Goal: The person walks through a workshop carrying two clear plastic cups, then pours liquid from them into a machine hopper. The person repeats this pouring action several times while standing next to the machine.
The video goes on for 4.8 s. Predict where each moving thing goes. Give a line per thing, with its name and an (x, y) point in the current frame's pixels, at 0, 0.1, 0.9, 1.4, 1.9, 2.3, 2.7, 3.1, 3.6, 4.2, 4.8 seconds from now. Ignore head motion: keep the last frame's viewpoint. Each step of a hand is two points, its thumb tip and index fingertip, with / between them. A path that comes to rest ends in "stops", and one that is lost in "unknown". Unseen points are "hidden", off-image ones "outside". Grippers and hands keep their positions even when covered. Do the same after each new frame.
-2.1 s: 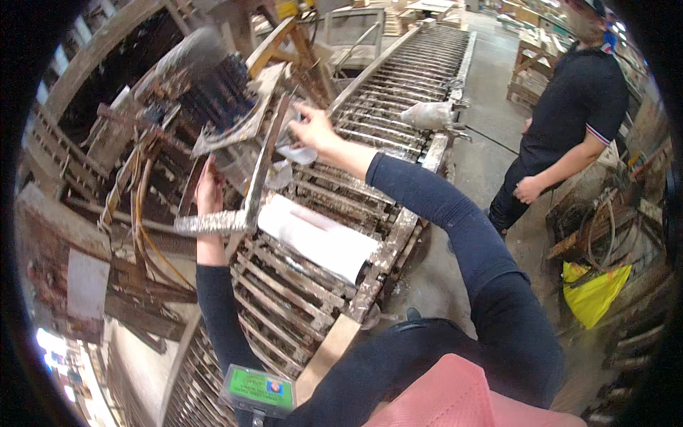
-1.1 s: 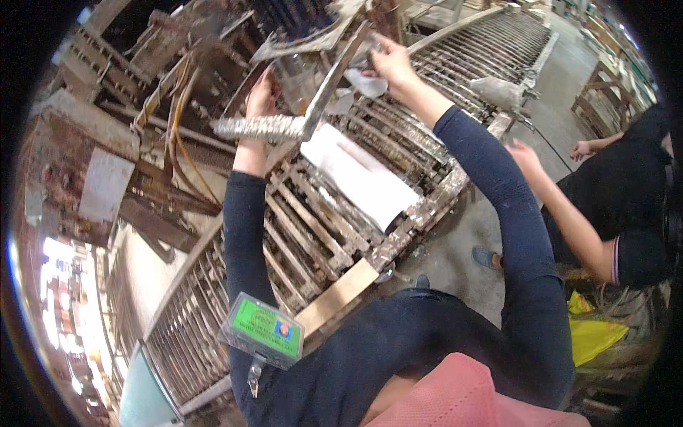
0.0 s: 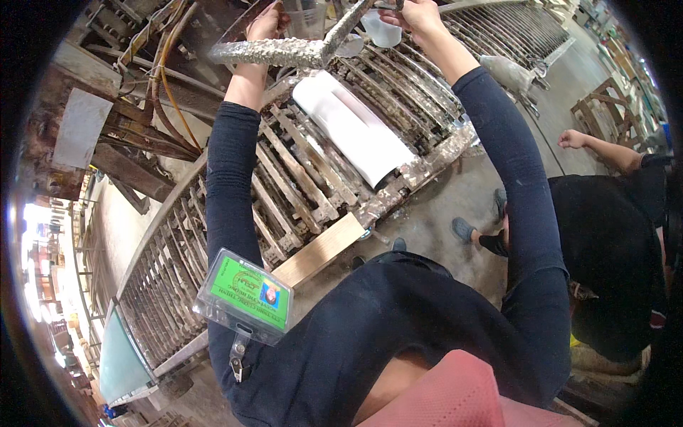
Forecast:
clear plastic cup with white liquid: (382, 27) (382, 27) hidden hidden hidden (338, 23) (387, 30) stops
left hand: (273, 7)/(281, 2) (276, 5)/outside (282, 3)/(291, 2) (284, 3)/(291, 2) (287, 3)/(294, 2) (289, 2)/(295, 1) (284, 5)/(291, 2) (285, 1)/(293, 3) (286, 1)/outside (285, 1)/(292, 3) (285, 0)/(292, 4)
right hand: outside outside (313, 80)/(322, 77) (315, 82)/(327, 77) (328, 77)/(309, 76) outside (396, 15)/outside (391, 6)/outside (392, 13)/outside (391, 13)/outside (386, 8)/outside

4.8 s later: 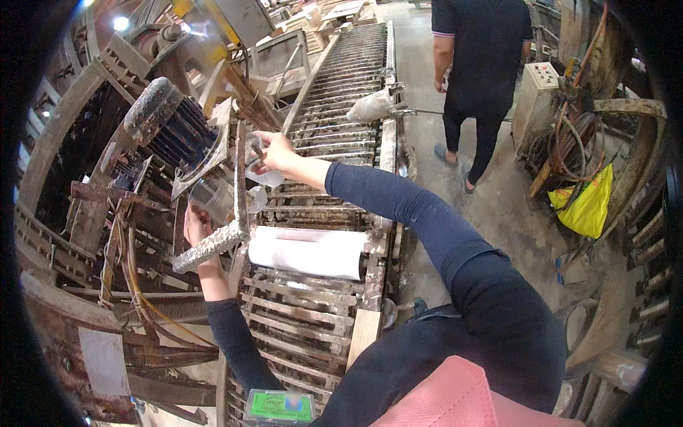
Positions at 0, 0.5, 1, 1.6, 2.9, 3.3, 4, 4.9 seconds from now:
left hand: (190, 201)/(197, 201) (189, 202)/(195, 199) (188, 204)/(195, 201) (205, 207)/(204, 201) (195, 209)/(198, 207) (188, 206)/(191, 201) stops
right hand: (253, 158)/(248, 134) (259, 156)/(252, 136) (258, 157)/(253, 131) (278, 128)/(270, 117) (260, 152)/(249, 135) (252, 151)/(244, 145) (249, 147)/(244, 135) (252, 147)/(247, 132)

